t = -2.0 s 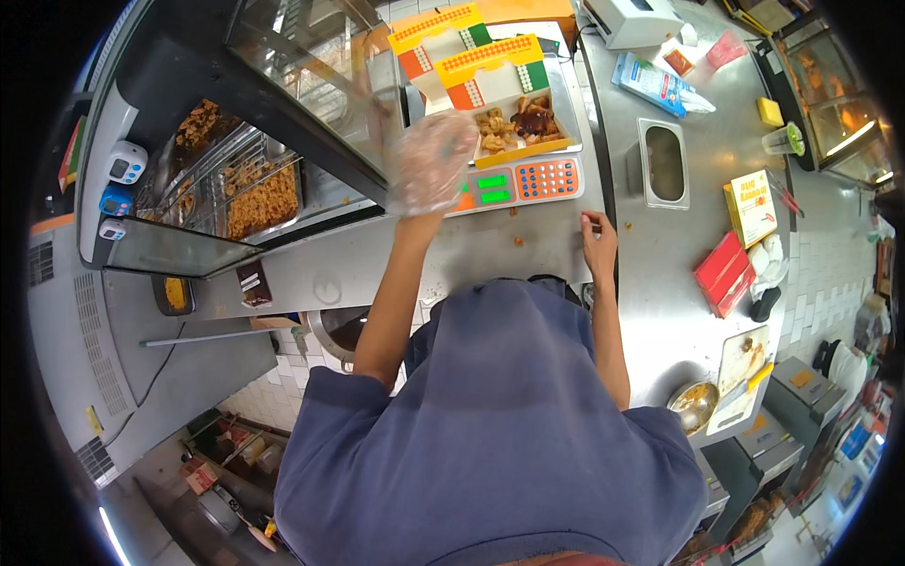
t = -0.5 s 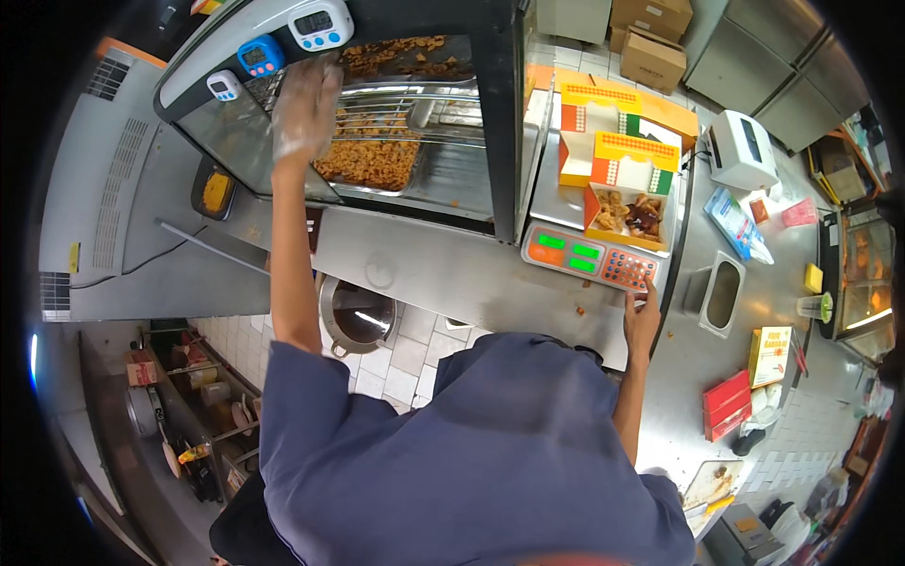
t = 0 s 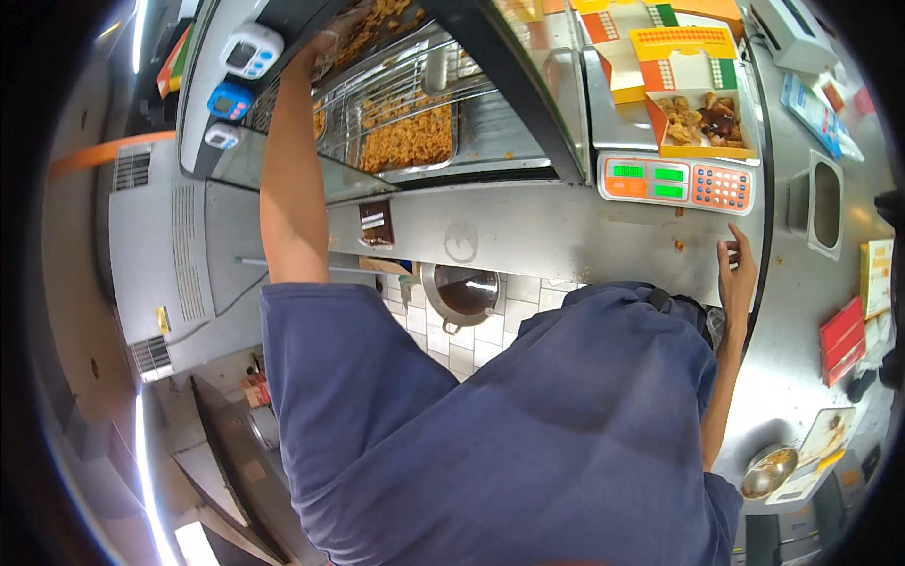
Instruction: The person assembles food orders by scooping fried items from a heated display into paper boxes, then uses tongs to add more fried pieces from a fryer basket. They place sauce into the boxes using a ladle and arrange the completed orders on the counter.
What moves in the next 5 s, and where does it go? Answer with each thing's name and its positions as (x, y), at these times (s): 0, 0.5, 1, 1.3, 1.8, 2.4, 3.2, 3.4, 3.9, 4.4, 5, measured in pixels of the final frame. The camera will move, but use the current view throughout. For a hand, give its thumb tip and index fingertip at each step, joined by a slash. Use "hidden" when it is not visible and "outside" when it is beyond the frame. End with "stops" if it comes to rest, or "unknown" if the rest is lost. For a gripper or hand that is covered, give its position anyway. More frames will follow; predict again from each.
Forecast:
right hand: (721, 241)/(731, 222) (738, 266)/(746, 251) (736, 217)/(742, 201) (732, 219)/(736, 202) (735, 268)/(740, 255) (728, 256)/(733, 243) (717, 263)/(722, 251) (716, 264)/(721, 251) (711, 269)/(717, 257) (705, 253)/(710, 241) (713, 252)/(716, 241)

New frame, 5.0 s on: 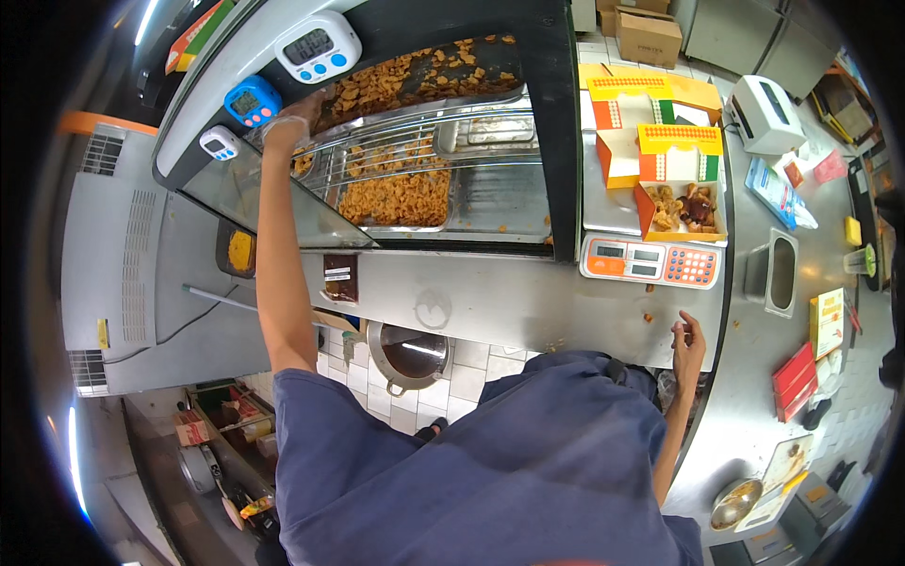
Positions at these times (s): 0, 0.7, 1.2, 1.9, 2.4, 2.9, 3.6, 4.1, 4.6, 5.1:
handful of fried pieces: (320, 105) (317, 107) (326, 205) (599, 119) (596, 144) (611, 142) (621, 155) stops
left hand: (314, 95)/(315, 94) (323, 93)/(328, 93) (311, 199)/(330, 181) (619, 123)/(612, 116) (610, 144)/(608, 136) (626, 149)/(615, 134) (374, 208)/(362, 193) (340, 91)/(320, 80) (327, 68)/(316, 54) unknown
right hand: (677, 322)/(680, 312) (704, 261)/(708, 246) (699, 198)/(697, 180) (724, 311)/(717, 302) (730, 297)/(721, 288) (716, 310)/(712, 300) (703, 307)/(700, 297) (681, 305)/(679, 294) (688, 334)/(686, 323) (670, 344)/(671, 334)

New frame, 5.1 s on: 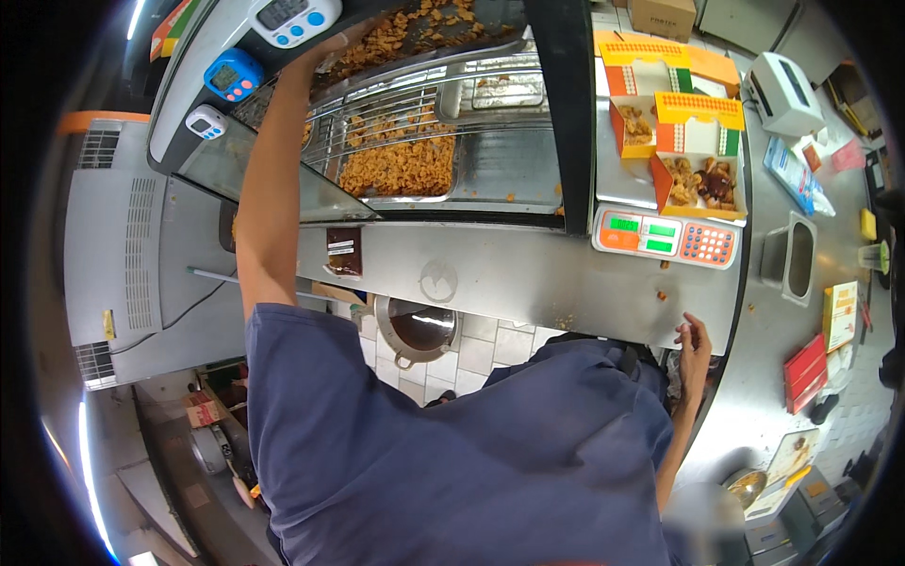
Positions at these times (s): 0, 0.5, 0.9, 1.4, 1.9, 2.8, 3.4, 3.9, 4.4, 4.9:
handful of fried pieces: hidden hidden hidden hidden hidden hidden hidden hidden (370, 42) (334, 68)
right hand: (684, 325)/(684, 314) (682, 320)/(682, 309) (682, 313)/(681, 304) (680, 309)/(680, 300) (676, 321)/(676, 311) (680, 323)/(680, 313) (677, 319)/(676, 311) (675, 316)/(675, 307) (682, 320)/(681, 310) (696, 298)/(692, 290)

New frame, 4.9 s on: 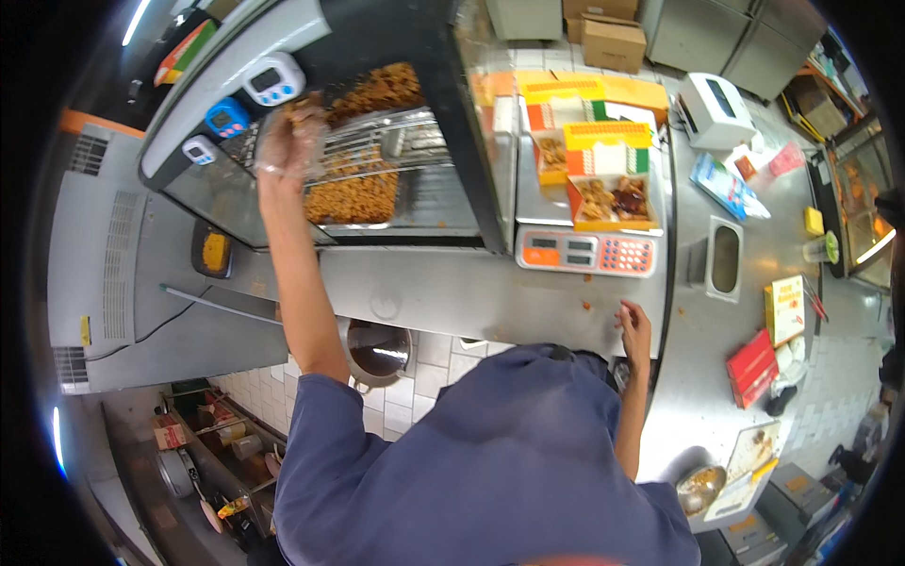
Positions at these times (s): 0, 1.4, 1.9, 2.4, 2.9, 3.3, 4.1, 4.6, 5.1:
yellow paper box with sauced chicken: (611, 178) (611, 178) (611, 178) (611, 178) (611, 178) (611, 178) (616, 180) (647, 235) (624, 190)
yellow paper box for plain fried pieces: (563, 129) (563, 129) (563, 129) (563, 129) (563, 129) (563, 129) (564, 131) (581, 153) (571, 131)
handful of fried pieces: (553, 151) (553, 151) (553, 151) (553, 151) (553, 151) (553, 151) (552, 155) (563, 174) (558, 152)
handful of fried pieces: (301, 116) (531, 128) hidden hidden hidden hidden hidden hidden hidden
left hand: (287, 104)/(315, 95) (534, 130)/(535, 119) (537, 151)/(532, 136) (541, 205)/(534, 195) (543, 127)/(521, 113) (550, 142)/(525, 138) (532, 156)/(528, 160) (535, 170)/(535, 174) (534, 147)/(531, 156)
right hand: (623, 306)/(620, 300) (656, 311)/(654, 304) (654, 306)/(652, 300) (648, 301)/(646, 295) (655, 303)/(654, 296) (669, 290)/(666, 281) (658, 214)/(654, 225) (692, 270)/(684, 275) (669, 224)/(660, 229)

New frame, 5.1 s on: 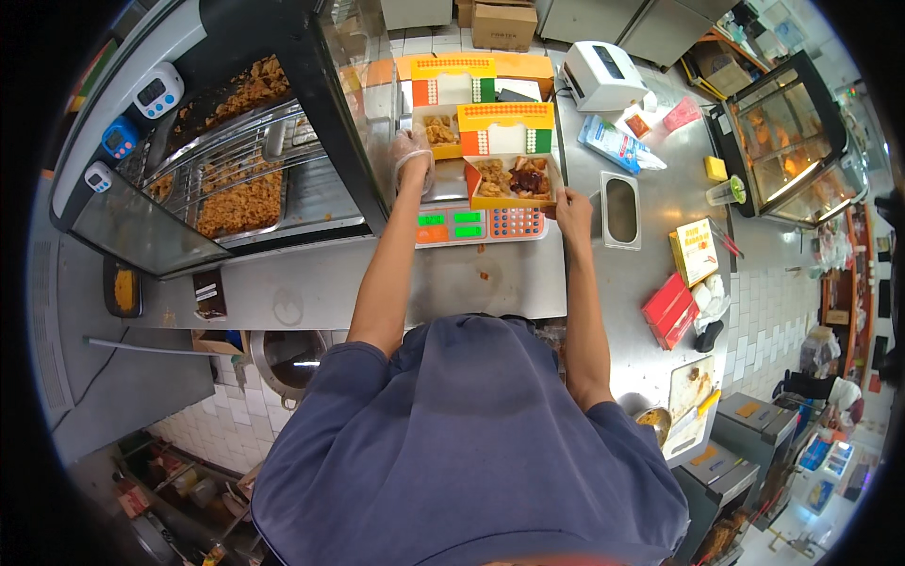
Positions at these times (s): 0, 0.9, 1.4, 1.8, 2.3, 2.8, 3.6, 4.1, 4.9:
left hand: (416, 128)/(414, 138) (511, 237)/(509, 227) (524, 228)/(522, 225) (504, 251)/(509, 262) (551, 276)/(539, 235) (549, 256)/(536, 219) (658, 444)/(660, 410) (672, 504)/(670, 494) (716, 477)/(711, 474)
right hand: (559, 185)/(551, 191) (539, 223)/(548, 216) (537, 226)/(549, 218) (550, 234)/(554, 236) (543, 354)/(542, 351) (570, 436)/(562, 429) (603, 498)/(606, 498) (628, 539)/(628, 535) (779, 506)/(781, 517)

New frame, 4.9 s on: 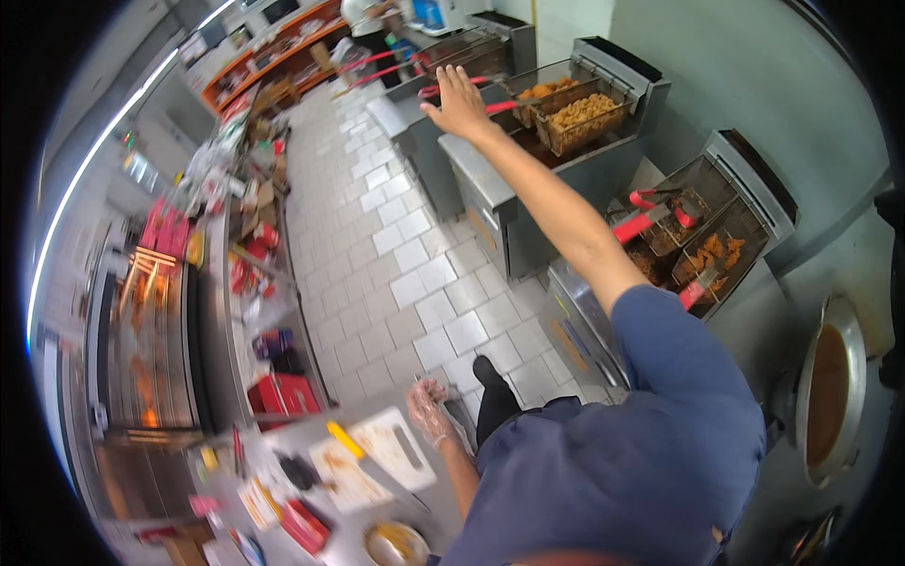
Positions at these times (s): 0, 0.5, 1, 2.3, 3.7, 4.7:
red-handled metal tongs: (680, 212) (680, 212) (680, 212) (680, 212) (683, 205) (600, 98)
left hand: (414, 385)/(423, 381) (380, 185)/(388, 192) (439, 85)/(447, 93) (595, 114)/(600, 113) (564, 76)/(571, 76) (503, 69)/(510, 67)
right hand: (424, 104)/(445, 65) (443, 119)/(469, 98) (446, 121)/(468, 101) (519, 251)/(513, 255) (683, 214)/(703, 214) (619, 108)/(624, 109)

